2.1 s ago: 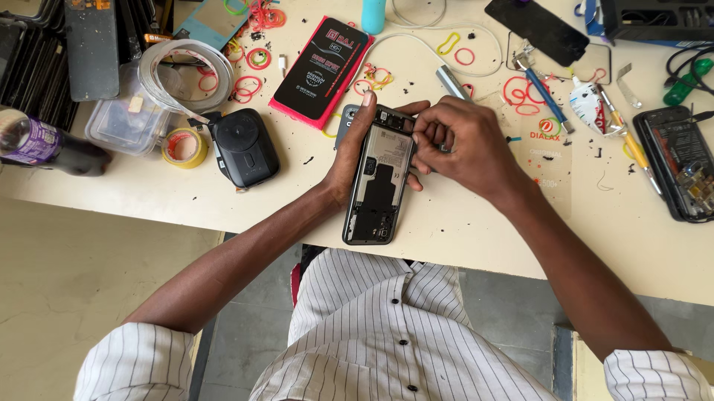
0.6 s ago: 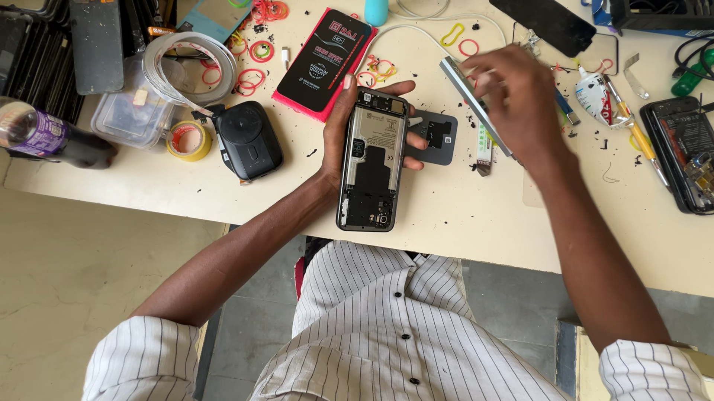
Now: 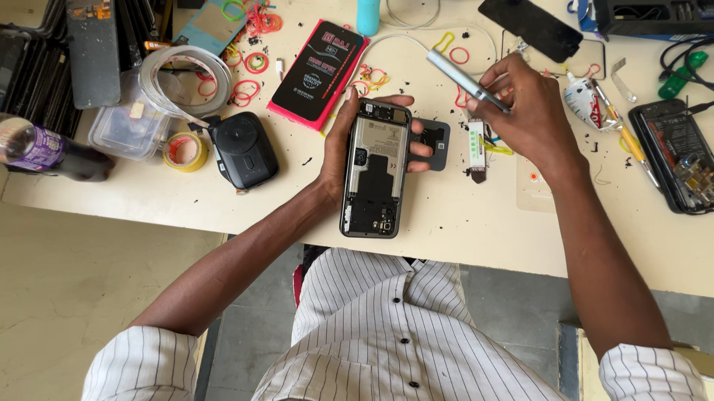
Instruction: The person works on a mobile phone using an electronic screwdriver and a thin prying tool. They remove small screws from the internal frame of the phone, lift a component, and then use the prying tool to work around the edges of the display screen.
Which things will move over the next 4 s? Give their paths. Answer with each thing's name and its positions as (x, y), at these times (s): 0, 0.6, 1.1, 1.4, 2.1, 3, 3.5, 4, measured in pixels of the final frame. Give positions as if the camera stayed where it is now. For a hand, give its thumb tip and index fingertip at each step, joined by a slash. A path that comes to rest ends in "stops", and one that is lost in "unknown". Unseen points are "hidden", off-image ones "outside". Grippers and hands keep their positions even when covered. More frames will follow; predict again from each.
gray electric screwdriver: (473, 86) (482, 64) (520, 69) (511, 77) (505, 87) stops
left hand: (344, 87)/(412, 101) (349, 89)/(408, 109) (358, 92)/(405, 117) (358, 94)/(404, 117) (360, 94)/(409, 120) stops
right hand: (470, 106)/(488, 84) (482, 69)/(464, 59) (478, 82)/(494, 72) (465, 89)/(485, 81) (455, 96)/(472, 87) stops

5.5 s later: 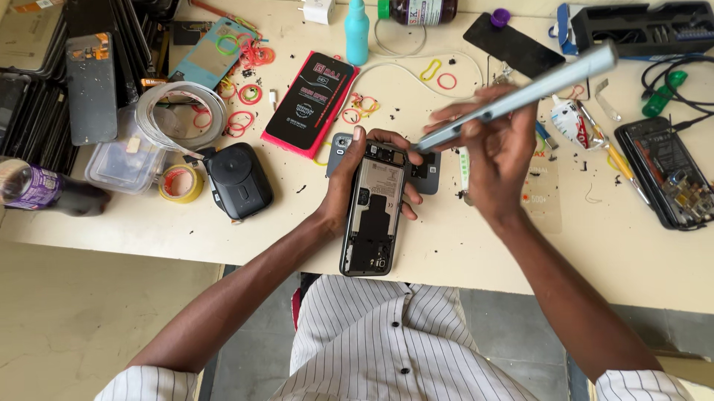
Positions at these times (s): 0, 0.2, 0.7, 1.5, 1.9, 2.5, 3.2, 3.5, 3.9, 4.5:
opened smartphone with exposed battery: (374, 208) (373, 209) (372, 210) (370, 216) (369, 216) (367, 223) (364, 222) stops
gray electric screwdriver: (514, 101) (473, 88) (464, 133) (452, 132) stops
left hand: (353, 127)/(404, 148) (353, 129)/(402, 149) (352, 131)/(402, 150) (359, 135)/(404, 141) (363, 137)/(408, 143) (364, 142)/(411, 139) (361, 135)/(417, 166) (360, 140)/(415, 162) (366, 141)/(406, 186) (368, 145)/(417, 162)
right hand: (468, 112)/(482, 87) (454, 113)/(469, 94) (448, 131)/(458, 118) (396, 170)/(400, 160) (401, 176)/(407, 161) (406, 164)/(411, 164) (403, 175)/(403, 164) (406, 171)/(407, 166) (410, 165)/(414, 163) (404, 186)/(416, 169)

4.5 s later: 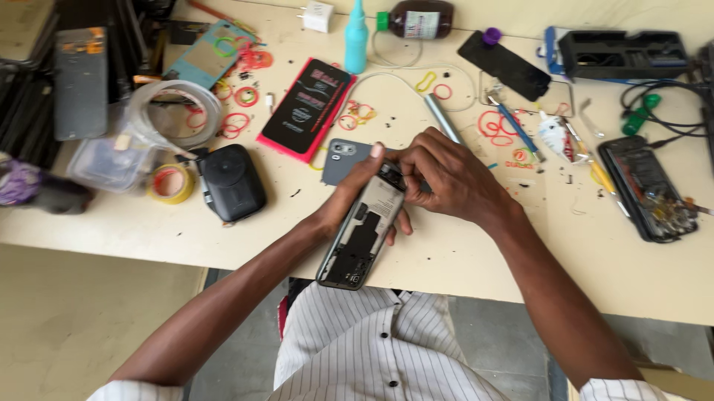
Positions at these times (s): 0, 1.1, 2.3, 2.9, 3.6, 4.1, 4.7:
opened smartphone with exposed battery: (361, 226) (359, 206) (370, 207) (367, 206) (370, 210) stops
gray electric screwdriver: (452, 134) (452, 134) (463, 124) (490, 114) (482, 137) (477, 140) (486, 131)
left hand: (372, 146)/(417, 166) (334, 127)/(400, 137) (345, 128)/(404, 144) (341, 129)/(394, 150) (350, 134)/(398, 153) (353, 138)/(400, 160) (351, 137)/(396, 165)
right hand: (403, 189)/(416, 172) (409, 173)/(424, 169) (478, 112)/(454, 118) (469, 119)/(475, 104) (446, 141)/(464, 133) (440, 142)/(458, 138) (452, 137)/(465, 128)

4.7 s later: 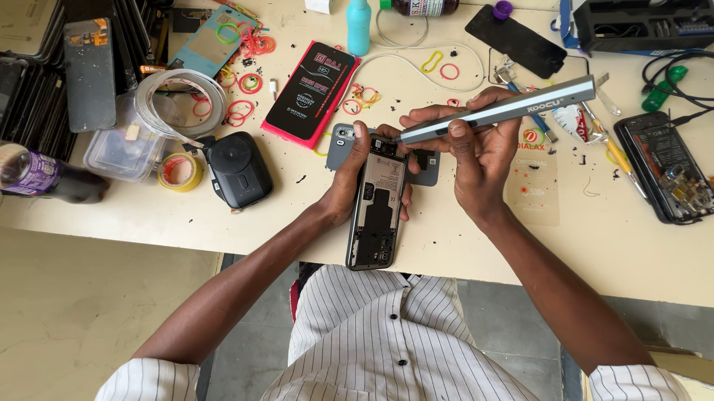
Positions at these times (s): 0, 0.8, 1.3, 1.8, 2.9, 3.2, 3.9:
gray electric screwdriver: (496, 113) (495, 124) (496, 126) (494, 128) (452, 116) (445, 131) (416, 119)
right hand: (460, 119)/(474, 110) (457, 129)/(472, 116) (456, 132)/(471, 120) (453, 133)/(471, 126) (442, 126)/(451, 106) (436, 143)/(448, 123) (394, 153)/(396, 140)

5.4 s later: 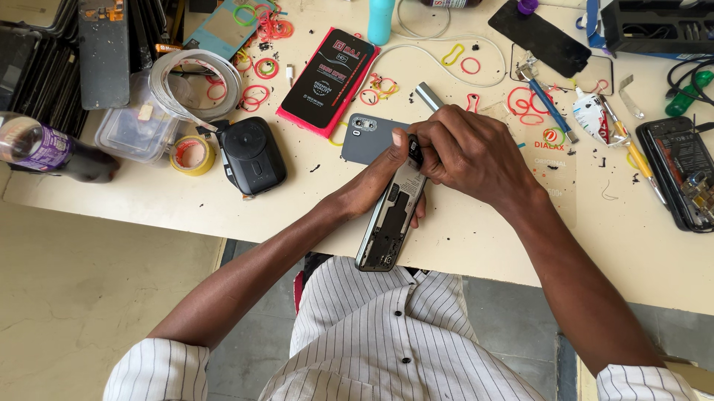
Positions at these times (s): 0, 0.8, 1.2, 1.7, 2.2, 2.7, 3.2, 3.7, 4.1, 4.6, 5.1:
opened smartphone with exposed battery: (392, 204) (390, 204) (387, 204) (388, 206) (387, 199) (388, 212) (385, 210) (373, 190) (369, 176) (377, 175) (384, 180)
gray electric screwdriver: (437, 106) (437, 106) (437, 106) (437, 106) (437, 106) (437, 106) (437, 106) (437, 106) (437, 106) (437, 106) (474, 103)
left hand: (391, 137)/(425, 159) (386, 135)/(429, 126) (392, 133)/(427, 189) (396, 133)/(432, 172) (384, 118)/(433, 123) (394, 133)/(423, 188) (391, 138)/(421, 190) (368, 111)/(420, 109) (342, 97)/(401, 105) (357, 99)/(410, 113) (366, 99)/(420, 116)
right hand: (432, 139)/(426, 134) (427, 155)/(426, 142) (428, 144)/(431, 141) (425, 146)/(437, 144) (425, 149)/(426, 137) (429, 157)/(427, 144) (428, 148)/(433, 148) (439, 146)/(445, 134) (434, 147)/(435, 140) (474, 114)/(473, 100) (486, 107)/(473, 112)

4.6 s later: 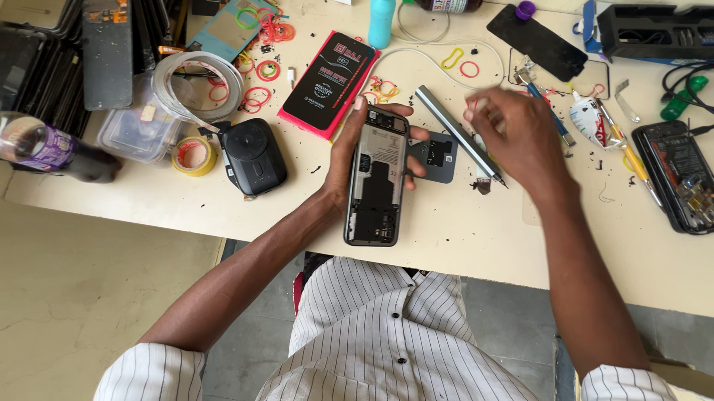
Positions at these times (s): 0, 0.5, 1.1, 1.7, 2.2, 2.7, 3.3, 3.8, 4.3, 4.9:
gray electric screwdriver: (460, 135) (468, 103) (490, 87) (464, 86) (482, 73) (478, 62) (477, 62) (487, 54) (505, 64) (514, 102)
left hand: (356, 100)/(408, 114) (365, 101)/(418, 117) (364, 101)/(420, 118) (360, 102)/(417, 118) (379, 83)/(435, 113) (371, 82)/(430, 110) (369, 80)/(423, 104) (368, 78)/(424, 102) (357, 78)/(418, 106) (368, 82)/(412, 116)
right hand: (471, 115)/(470, 101) (483, 109)/(470, 114) (480, 118)/(484, 93) (456, 107)/(456, 100) (480, 72)/(463, 51) (470, 81)/(463, 57) (463, 90)/(458, 68) (465, 84)/(466, 65) (476, 89)/(481, 71) (470, 108)/(492, 96)

